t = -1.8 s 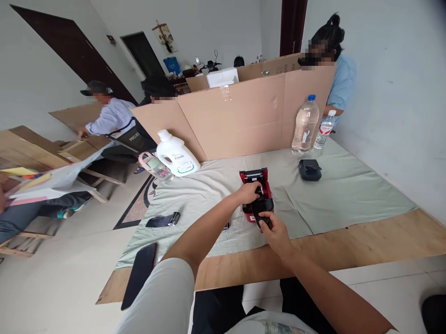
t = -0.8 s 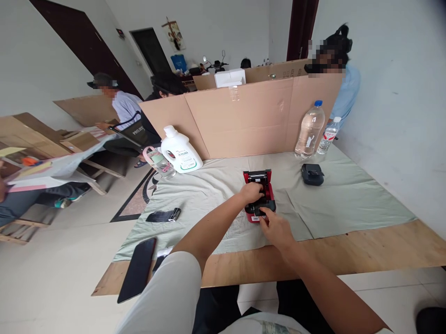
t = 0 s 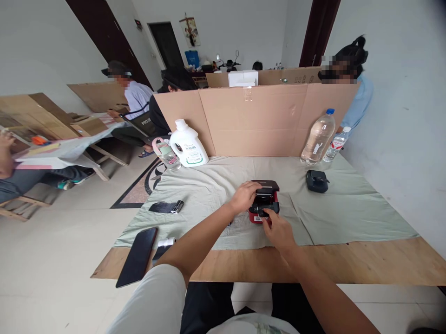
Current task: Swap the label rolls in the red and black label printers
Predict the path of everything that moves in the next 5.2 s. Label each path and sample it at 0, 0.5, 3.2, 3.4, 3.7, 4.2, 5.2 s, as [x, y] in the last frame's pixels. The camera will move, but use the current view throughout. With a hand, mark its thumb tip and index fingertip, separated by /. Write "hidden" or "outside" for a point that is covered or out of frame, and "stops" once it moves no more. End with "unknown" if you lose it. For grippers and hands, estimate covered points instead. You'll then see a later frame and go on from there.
red label printer with black lid: [264, 201] [264, 201] [206, 173] stops
small black label printer: [317, 181] [317, 181] [317, 181] [317, 181] [317, 181] [312, 180] [259, 210]
left hand: [253, 191]/[263, 188] [253, 206]/[263, 199] [200, 175]/[200, 174] [205, 184]/[200, 183] [225, 212]/[223, 204] [231, 224]/[230, 215] [250, 208]/[253, 206]
right hand: [265, 218]/[264, 210] [266, 218]/[267, 206] [208, 185]/[214, 173] [229, 189]/[232, 179] [293, 179]/[303, 171] [304, 184]/[326, 178] [262, 210]/[266, 202]

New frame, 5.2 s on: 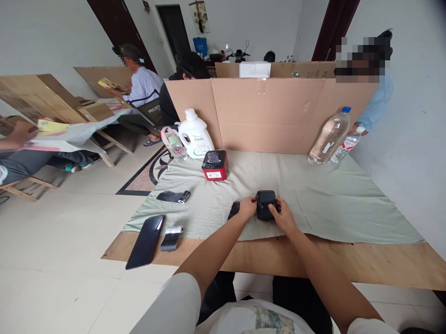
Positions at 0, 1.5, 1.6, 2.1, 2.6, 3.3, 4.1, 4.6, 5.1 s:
black label roll with wide loose strip: hidden hidden hidden hidden hidden [267, 196] [265, 198] [240, 240] [205, 237]
right hand: [270, 205]/[273, 198] [272, 205]/[281, 193] [273, 206]/[281, 194] [275, 207]/[279, 195] [274, 206]/[277, 197] [271, 201]/[267, 198] [272, 201]/[270, 197] [247, 233]/[249, 223] [246, 243]/[246, 240]

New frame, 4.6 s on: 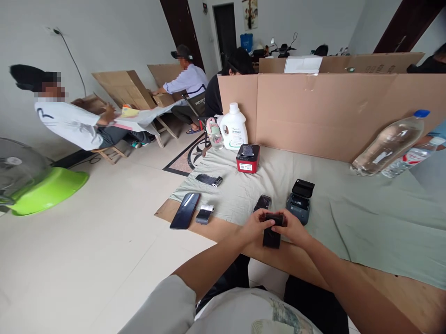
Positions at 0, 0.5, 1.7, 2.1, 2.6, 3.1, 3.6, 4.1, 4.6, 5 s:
black label roll with loose strip: [263, 203] [263, 203] [300, 209] [305, 204] [300, 203] [299, 205] [299, 206] hidden hidden hidden
black label roll with wide loose strip: [272, 228] [235, 218] [243, 206] stops
left hand: [275, 220]/[273, 213] [230, 209]/[226, 204] [298, 217]/[303, 206] [298, 201]/[306, 199] [292, 200]/[299, 198] [292, 202]/[300, 201] [294, 186]/[300, 179] [294, 199]/[302, 201] [291, 216]/[303, 203] [289, 224]/[303, 204]
right hand: [273, 227]/[275, 218] [268, 236]/[268, 233] [301, 216]/[305, 208] [309, 206]/[312, 197] [306, 204]/[300, 201] [306, 206]/[300, 202] [309, 214]/[299, 208] [304, 214]/[300, 209] [294, 222]/[302, 202] [294, 224]/[301, 202]

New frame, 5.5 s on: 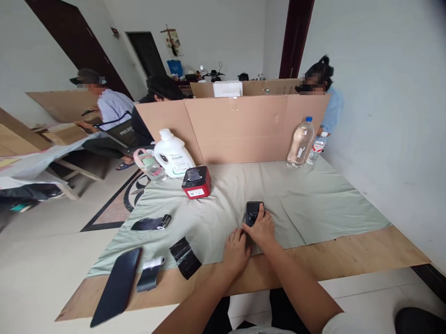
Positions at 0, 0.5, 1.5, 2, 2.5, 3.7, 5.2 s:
red label printer with black lid: [197, 182] [197, 182] [197, 182] [218, 178] [250, 204] stops
small black label printer: [254, 213] [297, 179] [301, 181] stops
left hand: [247, 245]/[248, 232] [250, 260]/[261, 250] [183, 182]/[187, 183] [210, 183]/[210, 178] [244, 209]/[239, 201] [239, 209]/[239, 195] [253, 200]/[257, 196]
right hand: [247, 224]/[263, 205] [290, 185]/[308, 175] [204, 188]/[211, 178] [231, 187]/[229, 177] [264, 218]/[263, 206] [258, 208]/[260, 196] [268, 208]/[264, 204]

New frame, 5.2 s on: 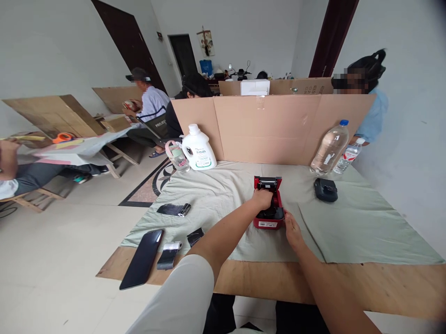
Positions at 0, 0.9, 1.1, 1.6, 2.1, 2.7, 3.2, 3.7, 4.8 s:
black label roll with loose strip: [266, 201] [198, 211] [192, 222] [190, 218] stops
black label roll with wide loose strip: [195, 237] [195, 237] [195, 237] [195, 237] [195, 237] [216, 229] [271, 214] [268, 206] [268, 207]
left hand: [269, 203]/[274, 199] [202, 206]/[199, 202] [192, 221]/[187, 211] [171, 248]/[177, 240] unknown
right hand: [286, 215]/[280, 209] [285, 220]/[282, 215] [285, 220]/[282, 215] [284, 220]/[282, 216] [285, 220]/[282, 215] [285, 226]/[284, 216] [272, 225]/[275, 213] [271, 220]/[269, 215] [276, 220]/[271, 217]

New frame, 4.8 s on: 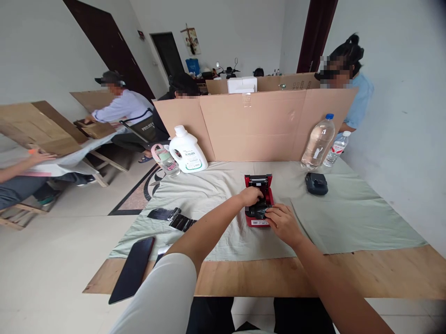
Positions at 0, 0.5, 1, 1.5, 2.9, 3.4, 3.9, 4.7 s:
red label printer with black lid: [259, 202] [259, 202] [260, 203] [260, 205] [236, 188] [209, 184] stops
small black label printer: [316, 184] [316, 184] [316, 184] [316, 184] [316, 184] [316, 184] [316, 184] [270, 200]
left hand: [257, 200]/[263, 199] [259, 202]/[261, 200] [252, 181]/[258, 177] [249, 206]/[258, 203] [218, 190]/[228, 184] [195, 181]/[204, 181] [218, 207]/[214, 206] [262, 261]/[268, 244]
right hand: [268, 218]/[263, 215] [267, 218]/[262, 216] [268, 219]/[263, 217] [268, 219]/[264, 215] [244, 197]/[248, 182] unknown

